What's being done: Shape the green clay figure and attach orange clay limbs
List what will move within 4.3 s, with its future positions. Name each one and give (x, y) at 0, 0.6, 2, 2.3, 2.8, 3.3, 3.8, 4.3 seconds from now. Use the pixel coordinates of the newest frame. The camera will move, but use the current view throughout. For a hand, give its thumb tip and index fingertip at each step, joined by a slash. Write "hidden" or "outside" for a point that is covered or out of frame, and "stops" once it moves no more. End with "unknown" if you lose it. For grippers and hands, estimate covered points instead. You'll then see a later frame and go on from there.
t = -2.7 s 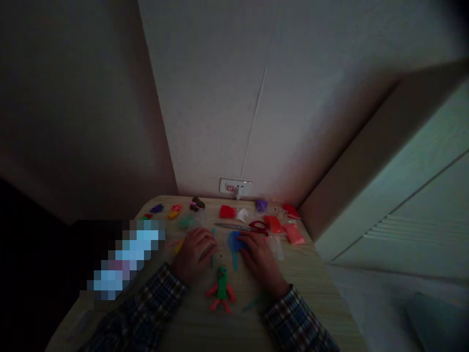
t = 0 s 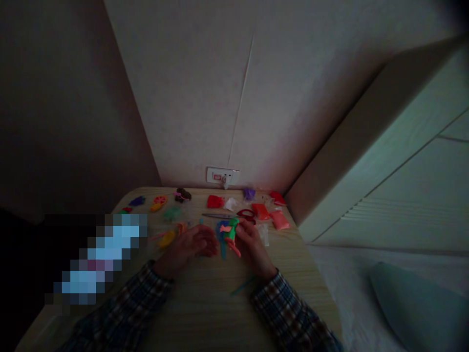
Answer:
green clay figure with orange limbs: (232, 234) (224, 243) (215, 258) (217, 255) (218, 257) (214, 271) (217, 266) (218, 274)
left hand: (208, 242)/(212, 236) (207, 246)/(214, 238) (207, 249)/(211, 239) (204, 244)/(208, 239) (197, 235)/(201, 237) (202, 244)/(202, 248) (206, 246)/(209, 249) (200, 238)/(203, 241)
right hand: (236, 227)/(234, 224) (227, 236)/(229, 227) (219, 250)/(219, 240) (222, 245)/(222, 237) (219, 247)/(220, 240) (215, 258)/(216, 252) stops

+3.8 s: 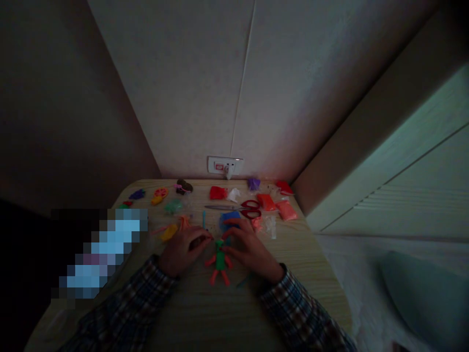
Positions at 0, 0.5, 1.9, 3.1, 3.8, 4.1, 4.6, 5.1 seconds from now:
green clay figure with orange limbs: (220, 260) (221, 268) (220, 247) (218, 251) (222, 256) stops
left hand: (209, 240)/(212, 242) (202, 231)/(205, 234) (224, 253)/(224, 254) (226, 253)/(225, 260) (226, 256)/(229, 264) (226, 256)/(230, 263) stops
right hand: (221, 248)/(221, 242) (221, 251)/(221, 245) (231, 240)/(228, 230) (228, 241)/(224, 233) (227, 250)/(223, 238) stops

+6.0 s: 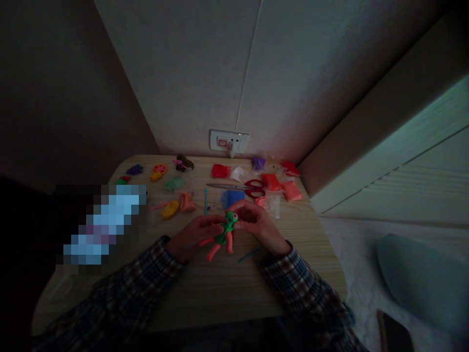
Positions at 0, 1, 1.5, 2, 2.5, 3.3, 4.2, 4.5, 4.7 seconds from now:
green clay figure with orange limbs: (225, 232) (223, 235) (222, 236) (222, 236) (225, 232) (225, 230) (228, 221) stops
left hand: (226, 228)/(234, 233) (229, 232)/(229, 233) (231, 239)/(230, 234) (230, 235)/(228, 235) (228, 232)/(232, 232) (227, 232)/(230, 226) (224, 216)/(221, 213) (222, 217)/(221, 204) (222, 221)/(224, 203)

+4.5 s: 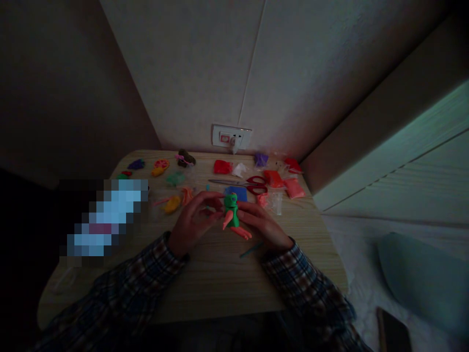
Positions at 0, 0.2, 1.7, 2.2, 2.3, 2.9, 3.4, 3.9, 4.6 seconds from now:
green clay figure with orange limbs: (232, 214) (233, 216) (230, 219) (231, 220) (232, 221) (233, 224) (238, 220) (229, 234) (228, 228)
left hand: (224, 212)/(223, 200) (224, 217)/(227, 199) (227, 232)/(229, 200) (230, 231)/(232, 200) (231, 236)/(232, 201) (233, 237)/(234, 205) (226, 237)/(223, 195) (223, 237)/(226, 194) (223, 231)/(221, 187)
right hand: (234, 213)/(225, 215) (236, 214)/(223, 213) (234, 217)/(221, 219) (235, 219)/(224, 220) (236, 219)/(224, 217) (237, 223)/(223, 220) (242, 218)/(231, 216) (228, 234)/(223, 229) (226, 226)/(221, 229)

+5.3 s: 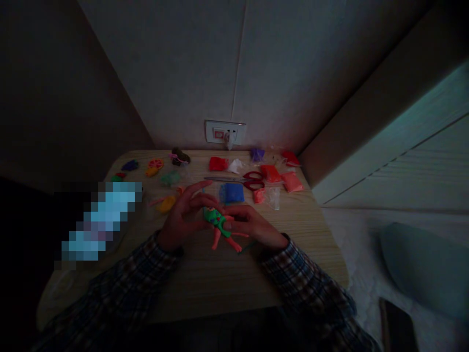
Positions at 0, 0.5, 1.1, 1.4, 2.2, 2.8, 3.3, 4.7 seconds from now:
left hand: (215, 229)/(212, 183) (217, 233)/(218, 189) (216, 230)/(215, 188) (214, 229)/(212, 184) (211, 227)/(212, 190) (208, 223)/(212, 212) (207, 223)/(211, 212) (214, 227)/(213, 194)

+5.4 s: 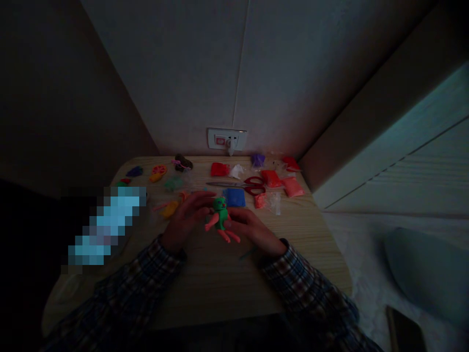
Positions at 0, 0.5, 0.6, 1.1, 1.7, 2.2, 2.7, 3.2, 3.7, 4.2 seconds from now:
green clay figure with orange limbs: (221, 216) (223, 210) (223, 214) (221, 217) (224, 212) (222, 227) (222, 232) (224, 229) (223, 235) (223, 234)
left hand: (211, 208)/(213, 194) (221, 227)/(220, 193) (223, 227)/(221, 194) (220, 226)/(221, 200) (218, 222)/(219, 192) (205, 208)/(213, 196) (201, 205)/(210, 200) (203, 206)/(211, 204) (202, 205)/(209, 202) (207, 211)/(211, 206)
right hand: (220, 220)/(214, 223) (228, 214)/(216, 216) (225, 217)/(213, 218) (223, 221)/(214, 222) (224, 216)/(219, 217) (220, 228)/(228, 232) (218, 232)/(229, 235) (223, 227)/(232, 231) (222, 235)/(234, 239) (234, 209)/(238, 224)

